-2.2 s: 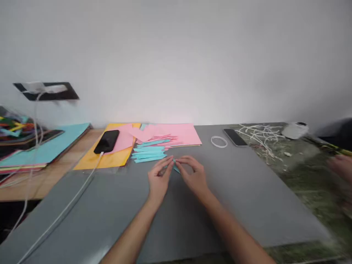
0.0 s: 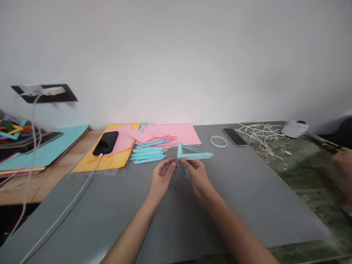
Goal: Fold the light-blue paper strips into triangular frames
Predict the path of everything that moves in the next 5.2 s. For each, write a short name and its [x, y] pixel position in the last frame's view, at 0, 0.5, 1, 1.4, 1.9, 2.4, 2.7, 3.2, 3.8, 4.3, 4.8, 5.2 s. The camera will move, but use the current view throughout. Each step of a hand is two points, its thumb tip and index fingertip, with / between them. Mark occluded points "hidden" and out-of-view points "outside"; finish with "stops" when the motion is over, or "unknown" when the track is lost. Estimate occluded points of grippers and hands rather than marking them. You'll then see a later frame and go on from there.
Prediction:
light-blue paper triangular frame: [190, 155] [180, 169] [181, 173] [178, 173] [172, 171] [175, 169] [175, 168] [173, 171] [172, 172] [176, 170] [171, 177] [173, 176]
left hand: [176, 164]/[176, 161] [177, 165]/[183, 165] [175, 166]/[179, 167] [171, 164]/[175, 166] [176, 165]/[177, 165] [175, 166]/[174, 162] [174, 166]/[173, 161] [175, 166]/[174, 162] [174, 165]/[175, 161] [176, 167]/[175, 163] stops
right hand: [181, 160]/[178, 158] [181, 161]/[176, 163] [178, 163]/[177, 168] [177, 165]/[175, 168] [180, 162]/[176, 160] [178, 163]/[176, 162] stops

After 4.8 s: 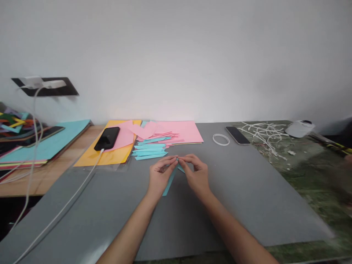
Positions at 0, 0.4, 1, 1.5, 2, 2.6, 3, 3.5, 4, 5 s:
light-blue paper triangular frame: [173, 174] [175, 173] [177, 169] [177, 169] [176, 165] [174, 169] [176, 172] [180, 169] [175, 171] [182, 174]
left hand: [178, 164]/[177, 161] [178, 164]/[179, 161] [175, 163]/[176, 161] [174, 163]/[175, 162] [175, 164]/[176, 163] [176, 164]/[178, 162] [170, 160]/[173, 156] [160, 157]/[164, 152] [173, 163]/[176, 158] [176, 162]/[174, 159]
right hand: [181, 161]/[178, 160] [181, 161]/[178, 161] [180, 162]/[176, 160] [179, 163]/[177, 163] [182, 161]/[180, 162] [181, 163]/[179, 163] [183, 158]/[180, 154] [187, 155]/[185, 151] [178, 163]/[177, 159] [184, 157]/[183, 158]

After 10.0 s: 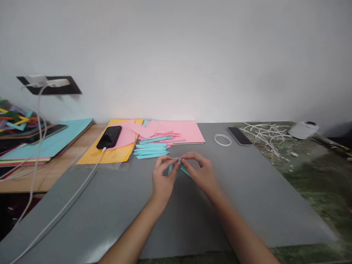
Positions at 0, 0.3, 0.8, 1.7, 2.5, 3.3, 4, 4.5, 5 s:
light-blue paper triangular frame: [179, 169] [178, 169] [176, 167] [177, 167] [181, 176] [174, 167] [162, 172] [162, 173] [174, 176]
folded light-blue paper strip: hidden hidden hidden hidden hidden hidden [151, 141] [153, 139] [186, 134]
left hand: [180, 164]/[180, 159] [178, 165]/[181, 162] [178, 165]/[181, 163] [177, 164]/[179, 162] [179, 164]/[183, 158] [164, 165]/[166, 162] [157, 175]/[151, 163] [154, 185]/[152, 171] [166, 173]/[161, 155]
right hand: [184, 160]/[182, 160] [183, 161]/[181, 162] [184, 163]/[182, 163] [184, 162]/[183, 164] [185, 158]/[185, 159] [191, 152]/[187, 152] [160, 140]/[160, 141] [164, 140]/[164, 142] [186, 145]/[188, 148]

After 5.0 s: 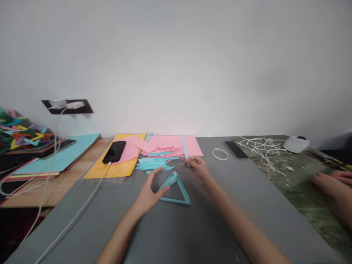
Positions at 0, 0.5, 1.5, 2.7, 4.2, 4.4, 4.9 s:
folded light-blue paper strip: [185, 150] [184, 177] [188, 197] [182, 174] [184, 179] stops
left hand: [167, 186]/[163, 169] [184, 171]/[177, 165] [173, 174]/[171, 171] [171, 169]/[171, 162] [175, 173]/[173, 167] stops
right hand: [186, 160]/[188, 162] [191, 202]/[194, 204] [184, 179]/[183, 180] [176, 167]/[175, 166] [178, 169]/[178, 170] stops

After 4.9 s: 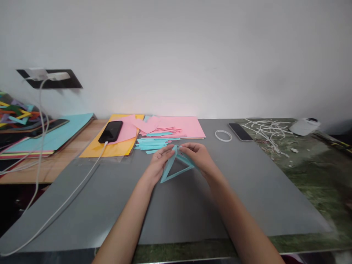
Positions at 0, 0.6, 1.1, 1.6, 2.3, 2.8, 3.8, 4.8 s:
right hand: [180, 148]/[180, 149] [180, 148]/[180, 149] [180, 148]/[180, 150] [180, 150]/[180, 151] [181, 149]/[186, 147] [181, 149]/[191, 147] [182, 149]/[192, 147] [180, 148]/[188, 146]

